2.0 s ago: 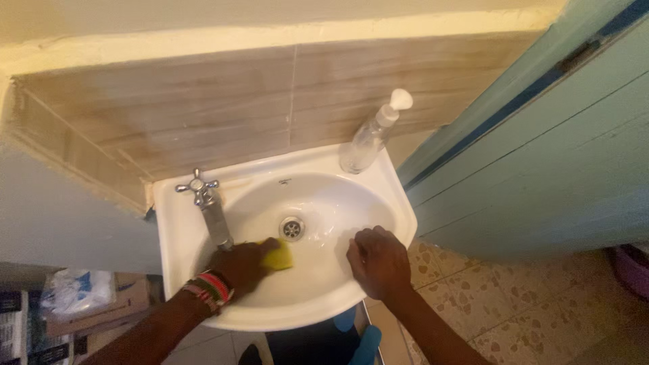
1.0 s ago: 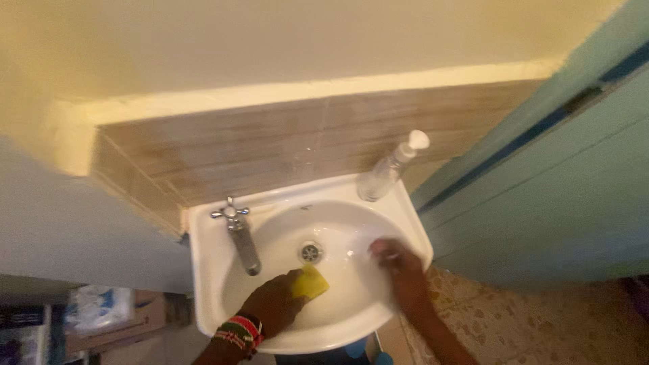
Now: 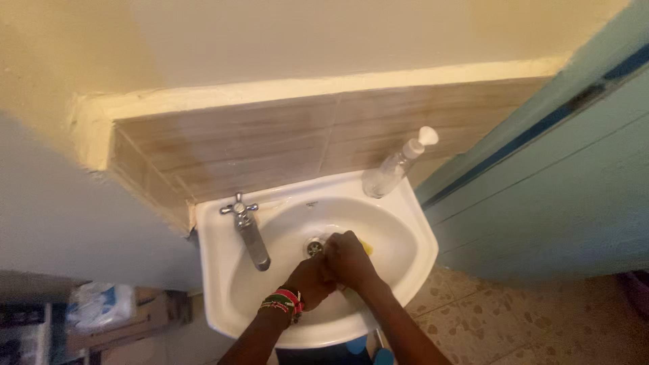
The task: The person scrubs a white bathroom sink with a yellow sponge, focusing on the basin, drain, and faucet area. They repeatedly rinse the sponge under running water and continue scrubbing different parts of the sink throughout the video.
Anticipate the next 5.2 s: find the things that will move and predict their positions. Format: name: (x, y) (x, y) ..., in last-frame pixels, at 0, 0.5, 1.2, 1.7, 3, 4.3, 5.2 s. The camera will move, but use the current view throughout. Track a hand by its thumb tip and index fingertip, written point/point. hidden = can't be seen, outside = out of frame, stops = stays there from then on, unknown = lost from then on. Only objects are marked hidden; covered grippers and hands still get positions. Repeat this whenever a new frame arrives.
yellow sponge: (364, 248) (294, 234) (288, 237) (294, 237) (299, 260) (273, 241) (361, 253)
left hand: (333, 284)/(339, 274) (274, 276)/(275, 266) (262, 262)/(262, 262) (260, 264)/(260, 256) (275, 270)/(270, 267) (272, 275)/(267, 277) (267, 282)/(264, 271)
right hand: (328, 253)/(331, 253) (285, 245)/(289, 241) (275, 258)/(276, 262) (280, 255)/(281, 242) (265, 267)/(275, 254) (264, 264)/(273, 252) (342, 256)/(349, 242)

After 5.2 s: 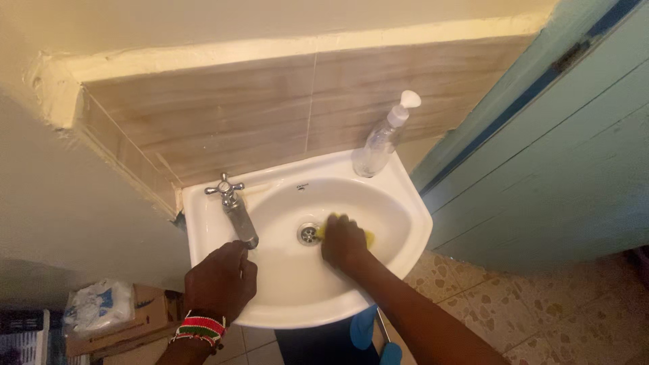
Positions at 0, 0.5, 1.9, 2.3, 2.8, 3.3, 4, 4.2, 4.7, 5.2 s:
yellow sponge: (345, 235) (316, 225) (254, 207) (252, 196) (264, 197) (262, 195) (252, 203) (254, 208) (253, 202) (256, 199)
right hand: (326, 239)/(333, 225) (324, 238)/(321, 222) (244, 221)/(252, 214) (244, 204)/(252, 203) (256, 203)/(265, 202) (260, 195)/(261, 200) (238, 229)/(246, 220) (233, 237)/(246, 218) (246, 217)/(253, 211) (247, 212)/(253, 211)

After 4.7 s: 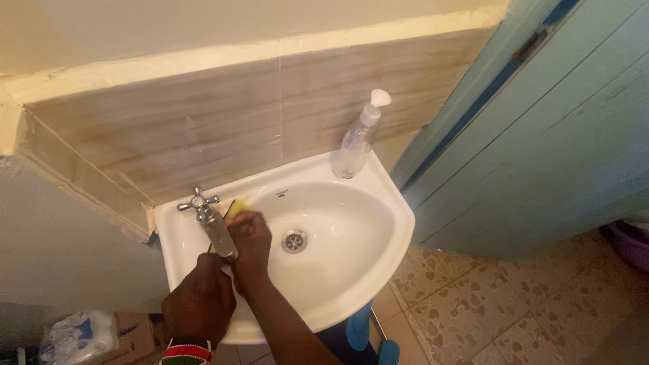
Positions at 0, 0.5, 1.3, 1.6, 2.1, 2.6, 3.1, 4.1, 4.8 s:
yellow sponge: (234, 213) (237, 210) (236, 222) (243, 204) (239, 208) (245, 203) (236, 213) (236, 210) (237, 219)
right hand: (228, 229)/(235, 222) (229, 224)/(235, 222) (226, 244)/(234, 233) (234, 215)/(242, 216) (233, 219)/(241, 217) (242, 211)/(243, 214) (236, 222)/(235, 223) (229, 231)/(236, 227) (228, 242)/(233, 235)

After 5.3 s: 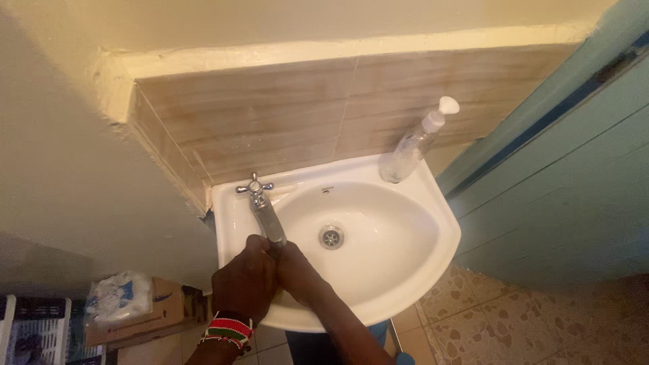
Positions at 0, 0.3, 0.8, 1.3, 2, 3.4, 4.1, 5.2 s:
yellow sponge: (285, 204) (288, 203) (280, 210) (281, 214) (293, 191) (283, 204) (282, 206) (310, 223)
right hand: (262, 257)/(253, 253) (292, 208)/(293, 207) (274, 227)/(280, 221) (267, 233)/(277, 230) (289, 196)/(294, 204) (271, 224)/(278, 216) (273, 224)/(277, 218) (303, 245)/(299, 225)

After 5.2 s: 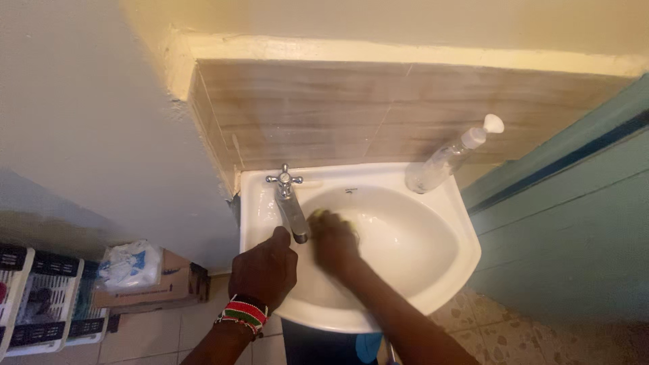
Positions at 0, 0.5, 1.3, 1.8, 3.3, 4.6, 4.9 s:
yellow sponge: (329, 220) (352, 233) (322, 266) (298, 293) (289, 215) (325, 219) (324, 229)
left hand: (290, 250)/(285, 243) (291, 246)/(285, 244) (298, 243)/(289, 242) (295, 250)/(287, 246) (300, 239)/(298, 233) (333, 230)/(321, 223) (323, 244)/(307, 240)
right hand: (319, 241)/(318, 221) (353, 252)/(354, 240) (276, 278)/(275, 261) (285, 271)/(278, 261) (293, 228)/(292, 218) (393, 255)/(398, 262) (393, 251)/(396, 255)

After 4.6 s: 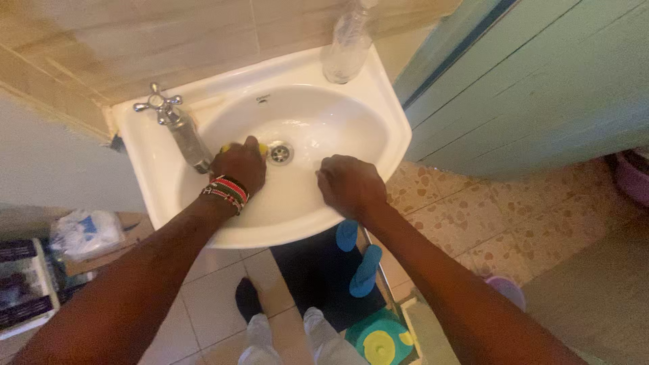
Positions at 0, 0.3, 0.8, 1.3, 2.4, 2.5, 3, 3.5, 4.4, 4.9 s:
yellow sponge: (248, 150) (249, 163) (250, 185) (313, 129) (245, 180) (251, 159) (303, 186) (289, 122) (248, 182) (252, 187)
left hand: (260, 161)/(246, 156) (254, 179)/(236, 179) (253, 194)/(236, 201) (328, 142)/(320, 132) (245, 186)/(231, 180) (252, 172)/(240, 165) (300, 194)/(287, 185) (298, 135)/(292, 129) (254, 182)/(235, 180) (255, 191)/(236, 185)
right hand: (321, 174)/(330, 179) (319, 169)/(326, 173) (318, 171)/(325, 176) (328, 160)/(335, 164) (321, 165)/(329, 170) (321, 164)/(329, 168) (321, 157)/(328, 165) (322, 158)/(330, 164) (309, 164)/(315, 164) (290, 183)/(293, 168)

